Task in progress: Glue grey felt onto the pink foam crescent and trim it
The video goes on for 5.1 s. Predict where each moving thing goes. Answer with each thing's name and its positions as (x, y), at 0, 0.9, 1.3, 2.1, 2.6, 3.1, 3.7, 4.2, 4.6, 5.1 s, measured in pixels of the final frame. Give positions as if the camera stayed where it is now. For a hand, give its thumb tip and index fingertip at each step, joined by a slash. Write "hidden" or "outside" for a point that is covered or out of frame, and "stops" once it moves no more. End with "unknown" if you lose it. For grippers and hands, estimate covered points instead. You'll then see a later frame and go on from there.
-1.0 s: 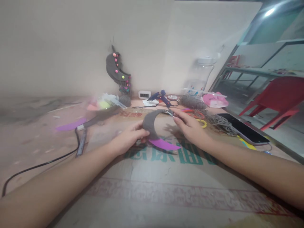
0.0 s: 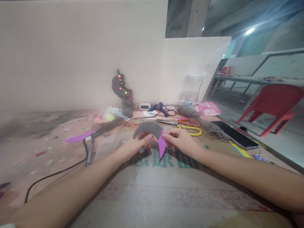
grey and pink foam crescent: (155, 130) (155, 131) (153, 132) (147, 130) (147, 129) (147, 130) (146, 128) stops
blue hot glue gun: (158, 107) (158, 107) (158, 107) (158, 107) (157, 107) (169, 105) (165, 101) (159, 107) (160, 103) (163, 118)
left hand: (153, 137)/(153, 141) (153, 134)/(150, 143) (154, 133)/(149, 142) (146, 129)/(143, 140) stops
right hand: (162, 136)/(165, 143) (159, 144)/(163, 148) (158, 145)/(164, 151) (172, 117)/(170, 110) (158, 111)/(161, 110) (165, 110)/(168, 116) (163, 107)/(166, 113) (157, 111)/(160, 112) (159, 108)/(161, 112) (158, 129)/(158, 128)

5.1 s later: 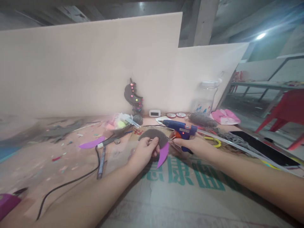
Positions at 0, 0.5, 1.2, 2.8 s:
blue hot glue gun: (181, 128) (189, 126) (191, 126) (190, 150)
left hand: (161, 137)/(157, 149) (158, 135)/(153, 149) (163, 141)/(160, 136) (158, 138)/(156, 141)
right hand: (173, 139)/(172, 138) (179, 134)/(176, 133) (182, 132)/(180, 133) (183, 156)/(191, 156)

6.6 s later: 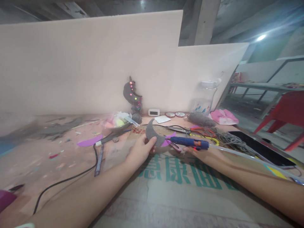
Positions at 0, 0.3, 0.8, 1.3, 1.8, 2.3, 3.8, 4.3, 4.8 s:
grey and pink foam crescent: (156, 137) (156, 138) (159, 139) (159, 139) (159, 139) (159, 138) (165, 144) stops
blue hot glue gun: (190, 142) (189, 142) (197, 126) (173, 110) (169, 114) (171, 115) stops
left hand: (157, 137)/(154, 141) (158, 138)/(155, 141) (159, 137)/(155, 141) (160, 138)/(157, 142) (159, 138)/(157, 142) (159, 137)/(156, 141) (167, 153)/(162, 146) (168, 154)/(161, 146) (159, 143)/(159, 141)
right hand: (183, 147)/(185, 147) (183, 145)/(184, 145) (192, 130)/(191, 140) (171, 115)/(171, 115) (171, 117)/(172, 116) (177, 119)/(178, 117) (177, 142)/(176, 146) (180, 139)/(180, 142) (178, 144)/(177, 146)

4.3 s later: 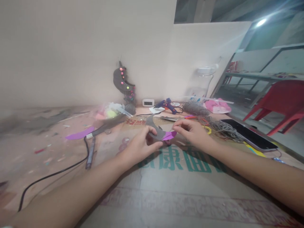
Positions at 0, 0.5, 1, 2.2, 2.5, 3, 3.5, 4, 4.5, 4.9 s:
grey and pink foam crescent: (159, 133) (158, 134) (159, 137) (159, 132) (159, 133) (157, 131) (156, 132) (159, 134) (152, 127) (159, 127)
left hand: (162, 143)/(155, 136) (152, 133)/(153, 131) (155, 135)/(156, 133) (159, 137)/(157, 124) (158, 137)/(158, 126) (155, 129)/(152, 124) (154, 128)/(153, 128) (157, 131)/(156, 131) (149, 125)/(148, 126) (152, 126)/(153, 135)
right hand: (174, 128)/(174, 131) (172, 133)/(172, 136) (171, 132)/(172, 135) (167, 132)/(170, 143) (166, 133)/(172, 145) (168, 132)/(172, 144) (171, 139)/(165, 126) (168, 134)/(170, 137) (171, 132)/(169, 131) (171, 129)/(171, 142)

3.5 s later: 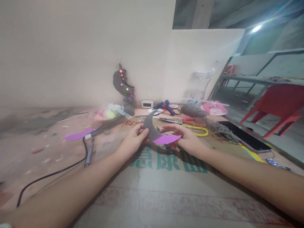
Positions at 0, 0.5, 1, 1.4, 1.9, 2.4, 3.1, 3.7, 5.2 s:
grey and pink foam crescent: (154, 133) (157, 135) (150, 128) (157, 128) (158, 127) (157, 133) (158, 134) (159, 136) (160, 137)
left hand: (152, 129)/(152, 129) (155, 131)/(154, 132) (148, 126)/(147, 127) (150, 127)/(151, 136) (151, 128)/(149, 137) (154, 132)/(149, 139) (155, 133)/(151, 139) (156, 136)/(151, 140) (159, 139)/(153, 145)
right hand: (168, 140)/(163, 127) (165, 135)/(168, 138) (168, 133)/(167, 132) (168, 130)/(169, 143) (169, 129)/(169, 142) (169, 131)/(168, 140) (169, 130)/(170, 138) (170, 128)/(169, 137) (168, 130)/(170, 141)

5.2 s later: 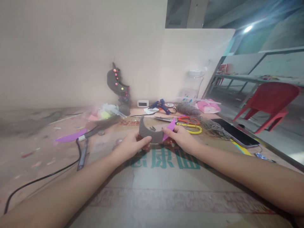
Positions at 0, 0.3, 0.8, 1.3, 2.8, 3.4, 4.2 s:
grey and pink foam crescent: (155, 136) (154, 135) (154, 137) (154, 136) (141, 126) (143, 128) (143, 128)
loose grey yarn: (214, 128) (214, 128) (214, 128) (214, 128) (219, 133) (221, 127) (182, 146)
left hand: (153, 138)/(148, 144) (152, 137)/(147, 143) (153, 138)/(148, 144) (152, 136)/(149, 138) (139, 124)/(138, 133) (142, 125)/(140, 136) (142, 127)/(140, 137)
right hand: (162, 129)/(165, 139) (163, 128)/(165, 134) (162, 129)/(165, 136) (162, 129)/(162, 132) (190, 125)/(190, 127) (191, 109)/(184, 111) (186, 117)/(185, 119)

